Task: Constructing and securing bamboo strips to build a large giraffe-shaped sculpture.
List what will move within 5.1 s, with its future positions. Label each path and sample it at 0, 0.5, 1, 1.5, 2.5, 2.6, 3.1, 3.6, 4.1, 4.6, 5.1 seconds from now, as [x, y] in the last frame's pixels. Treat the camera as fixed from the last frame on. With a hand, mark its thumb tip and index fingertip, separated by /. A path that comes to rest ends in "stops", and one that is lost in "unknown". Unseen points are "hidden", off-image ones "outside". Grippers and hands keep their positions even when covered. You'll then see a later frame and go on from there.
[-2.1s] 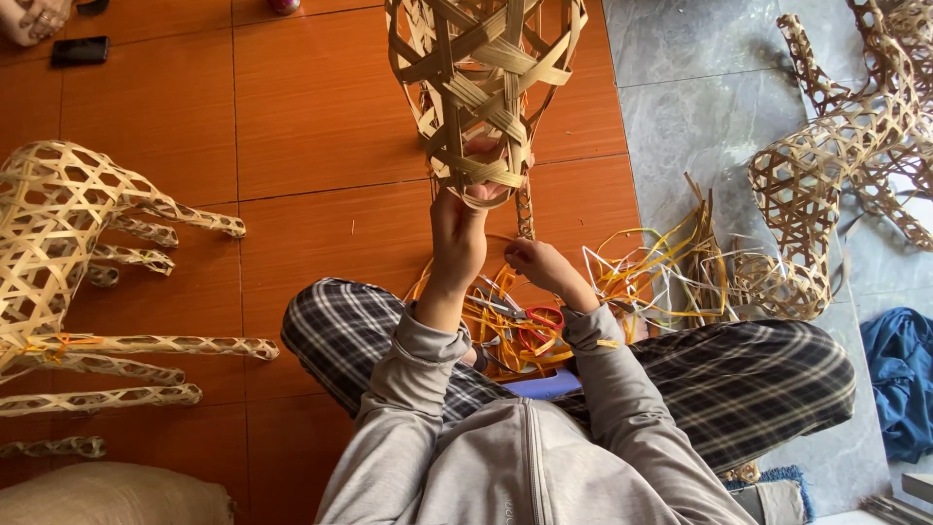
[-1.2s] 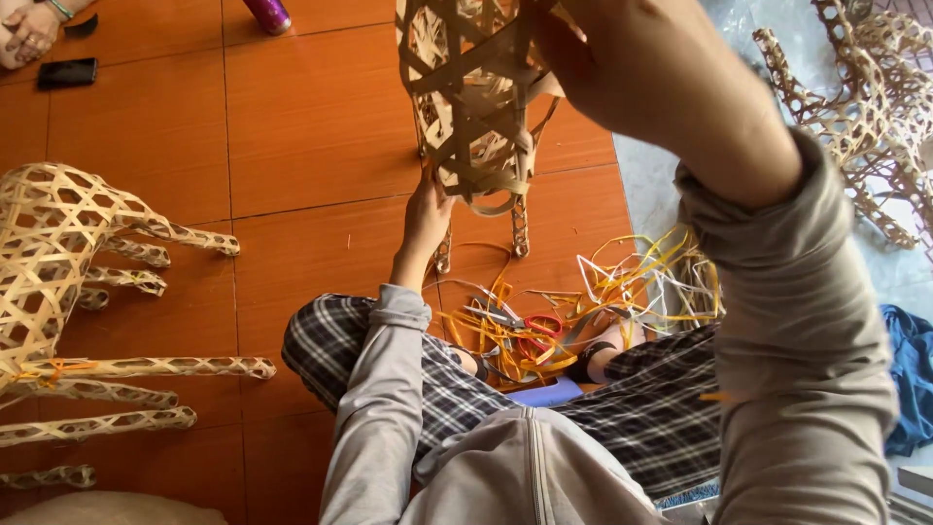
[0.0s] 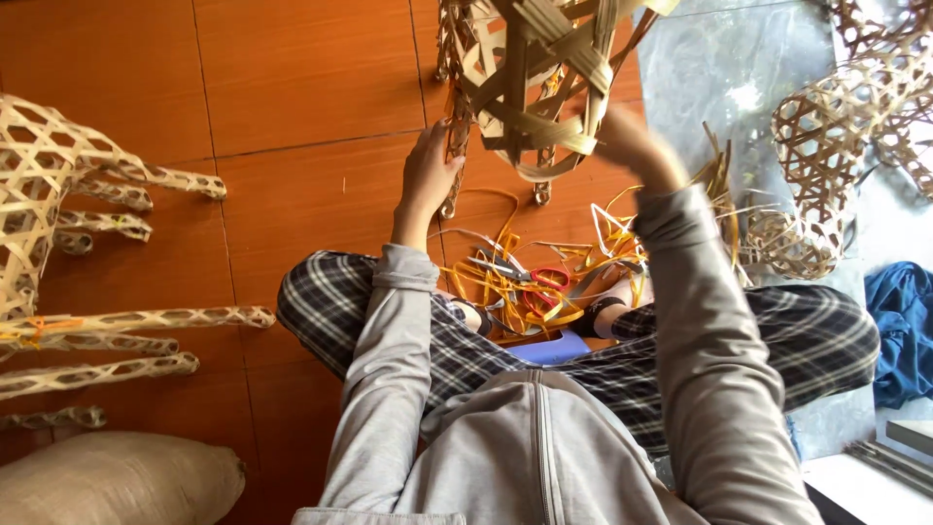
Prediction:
woven bamboo giraffe sculpture: [525, 73] [491, 109] [512, 95] [532, 115] [500, 81] [503, 78] [512, 66] [522, 65] [519, 64] [511, 69] [500, 72]
left hand: [462, 157]/[446, 116] [444, 148]/[435, 129] [448, 153]/[445, 127] [461, 149]/[457, 123] [449, 128]/[430, 94] [450, 132]/[436, 106] [474, 107]/[462, 93] [492, 94]/[479, 79] [487, 87]/[479, 83] [473, 103]/[474, 77] [434, 138]/[433, 128]
right hand: [571, 127]/[572, 98] [531, 144]/[535, 133] [542, 151]/[541, 136] [533, 150]/[534, 131] [486, 177]/[499, 159] [481, 179]/[494, 162] [475, 177]/[488, 161] [474, 176]/[485, 167] [472, 179]/[485, 164] [473, 179]/[485, 162] [492, 223]/[510, 187]

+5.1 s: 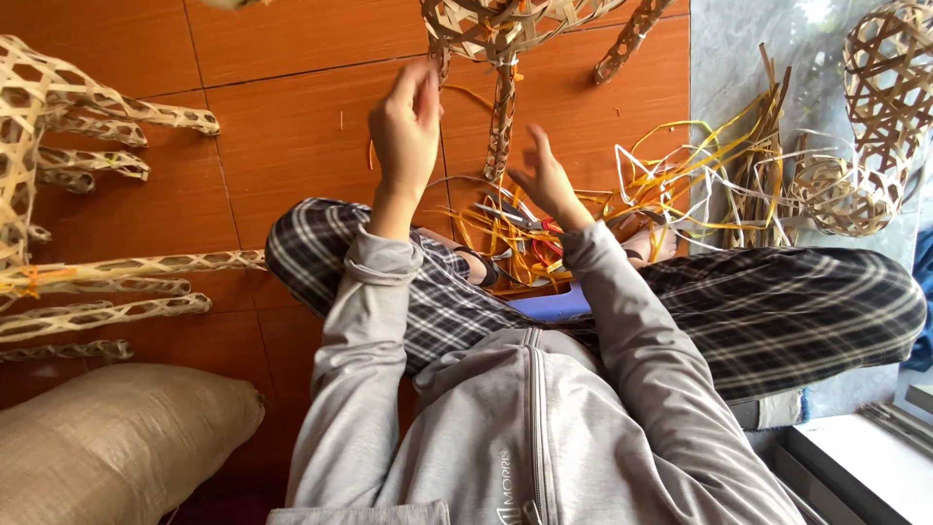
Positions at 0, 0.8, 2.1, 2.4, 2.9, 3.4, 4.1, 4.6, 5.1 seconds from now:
woven bamboo giraffe sculpture: [503, 15] [503, 15] [503, 15] [503, 15] [503, 15] [503, 15] [503, 15] [503, 15] outside
long orange tying strip: [461, 90] [473, 68] [578, 176] [537, 224] [511, 238] [540, 179] [527, 129] [539, 92] [536, 61]
left hand: [439, 74]/[438, 61] [459, 102]/[450, 91] [479, 160]/[483, 161] [517, 198]/[516, 195] [518, 207]/[513, 205] [495, 156]/[494, 157] [483, 142]/[481, 116] [485, 132]/[475, 91] [515, 80]/[513, 36]
right hand: [507, 172]/[529, 130] [492, 196]/[497, 180] [744, 167]/[748, 175] [573, 198]/[567, 164] [530, 222]/[527, 209] [567, 161]/[574, 171] [539, 120]/[554, 143] [538, 85]/[547, 93] [546, 67]/[564, 58]

